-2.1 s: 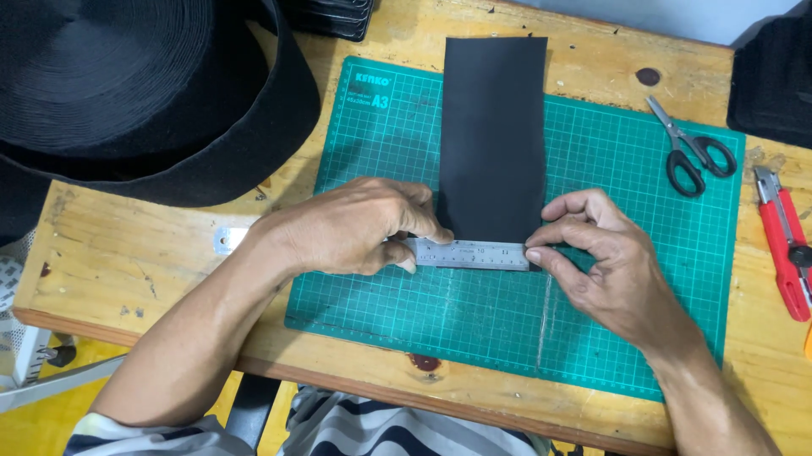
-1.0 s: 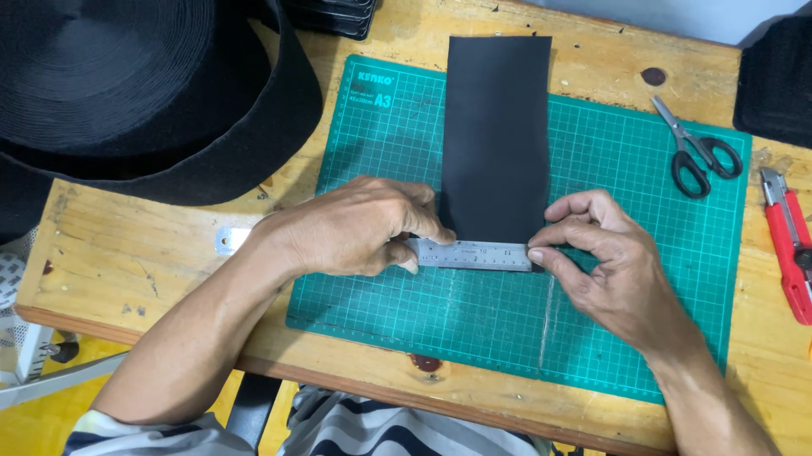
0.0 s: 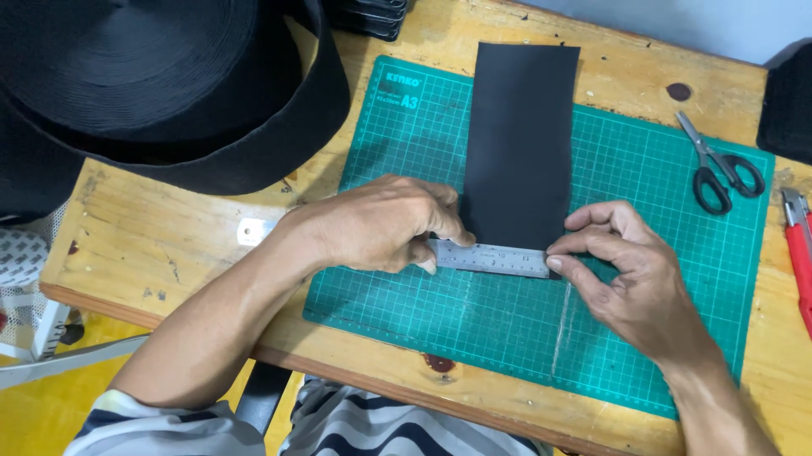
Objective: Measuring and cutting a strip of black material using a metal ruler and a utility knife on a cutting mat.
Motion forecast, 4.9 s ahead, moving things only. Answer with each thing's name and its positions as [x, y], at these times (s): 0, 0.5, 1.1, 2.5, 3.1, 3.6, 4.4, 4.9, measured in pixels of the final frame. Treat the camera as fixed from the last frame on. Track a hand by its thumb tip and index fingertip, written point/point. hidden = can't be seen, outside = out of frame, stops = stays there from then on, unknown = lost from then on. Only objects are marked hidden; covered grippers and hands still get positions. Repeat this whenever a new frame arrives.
metal ruler: [447, 256] [446, 256] [445, 255] [448, 254] [319, 239] [353, 239] [337, 236] [336, 237]
red utility knife: [802, 260] [802, 260] [802, 260] [802, 260] [802, 260] [802, 260] [688, 371] [584, 356]
left hand: [425, 266]/[473, 244] [425, 264]/[471, 247] [425, 267]/[471, 246] [427, 266]/[476, 240] [506, 264]/[545, 270] [536, 275]/[513, 281] [510, 273]/[541, 278] [509, 273]/[549, 274]
right hand: [552, 262]/[549, 256] [552, 264]/[547, 254] [551, 265]/[545, 255] [546, 266]/[545, 253] [545, 259]/[548, 257] [728, 215]/[713, 204] [680, 345]/[701, 285] [569, 331]/[576, 279]

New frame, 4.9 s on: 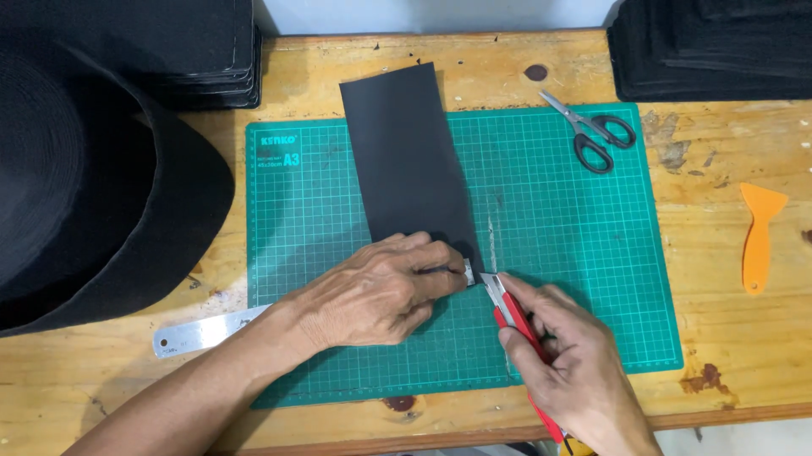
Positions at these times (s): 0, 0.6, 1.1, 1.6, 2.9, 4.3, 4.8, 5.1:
red utility knife: [527, 348] [521, 349] [510, 346] [493, 336] [503, 354] [502, 341] [501, 352] [511, 361]
left hand: [431, 295]/[468, 284] [431, 297]/[466, 287] [428, 301]/[466, 290] [431, 307]/[465, 284] stops
right hand: [506, 329]/[498, 276] [499, 332]/[492, 277] [493, 337]/[485, 278] [486, 341]/[481, 274] [491, 347]/[489, 285] [487, 336]/[489, 298] [489, 346]/[481, 303] [496, 357]/[492, 313]

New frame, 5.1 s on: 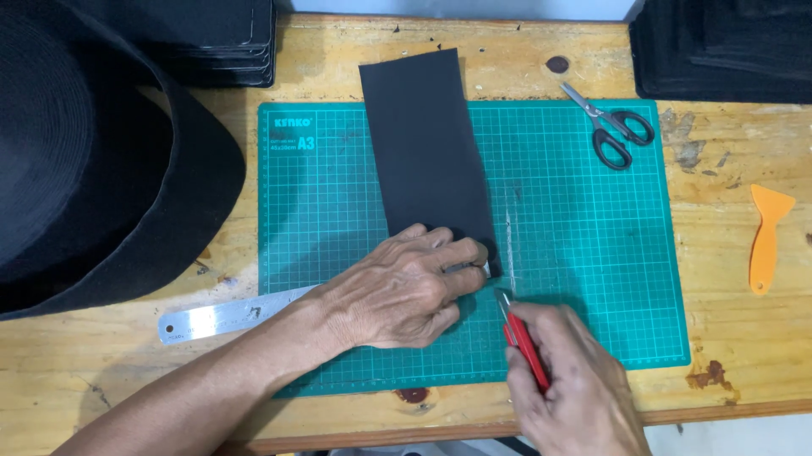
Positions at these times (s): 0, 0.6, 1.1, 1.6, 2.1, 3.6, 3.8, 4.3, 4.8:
black fabric strip: [429, 166] [429, 166] [429, 166] [429, 166] [429, 166] [429, 166] [448, 183] [464, 322] [474, 341]
metal ruler: [263, 309] [264, 308] [264, 308] [264, 310] [266, 309] [305, 303] [274, 319] [403, 211] [401, 216]
red utility knife: [530, 356] [525, 336] [524, 338] [572, 355] [651, 296] stops
left hand: [456, 302]/[477, 282] [454, 301]/[476, 281] [455, 301]/[475, 282] [456, 302]/[476, 283] [456, 300]/[479, 283] [457, 288]/[460, 251] [461, 283]/[456, 287] [405, 202]/[431, 179] [420, 216]/[422, 181]
right hand: [514, 352]/[510, 307] [510, 329]/[507, 291] [508, 328]/[499, 287] [545, 348]/[543, 299] [545, 283]/[555, 255] [527, 277]/[496, 279] [543, 307]/[507, 296] [535, 421]/[546, 424] [502, 269]/[508, 235]

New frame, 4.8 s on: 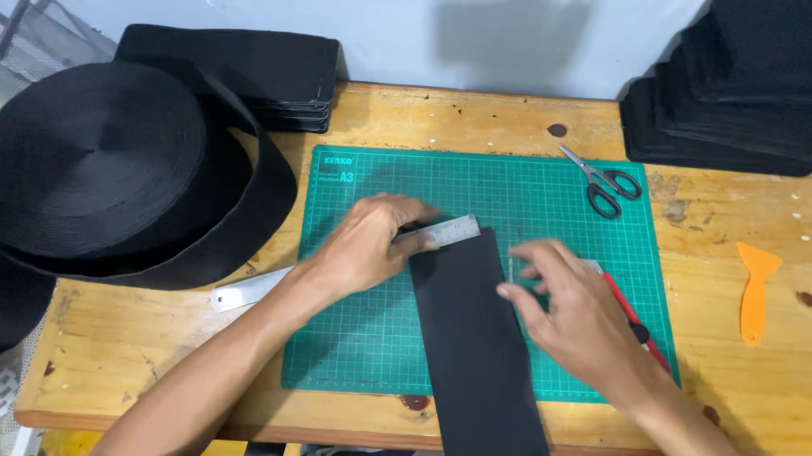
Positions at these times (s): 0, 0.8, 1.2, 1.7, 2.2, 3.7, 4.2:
black fabric strip: [473, 351] [475, 344] [517, 324] [520, 316] [501, 334] stops
metal ruler: [419, 239] [413, 247] [454, 229] [478, 214] [476, 244] [450, 236] [449, 235]
left hand: [435, 240]/[438, 213] [399, 254]/[418, 234] [446, 229]/[468, 223] [469, 209]/[494, 205] [462, 233]/[479, 237] [439, 252]/[461, 231] [437, 252]/[456, 233]
right hand: [501, 289]/[508, 261] [487, 256]/[493, 234] [538, 229]/[542, 217] [557, 226]/[557, 206] [552, 262]/[537, 243] [535, 247]/[525, 231] [535, 247]/[525, 236]

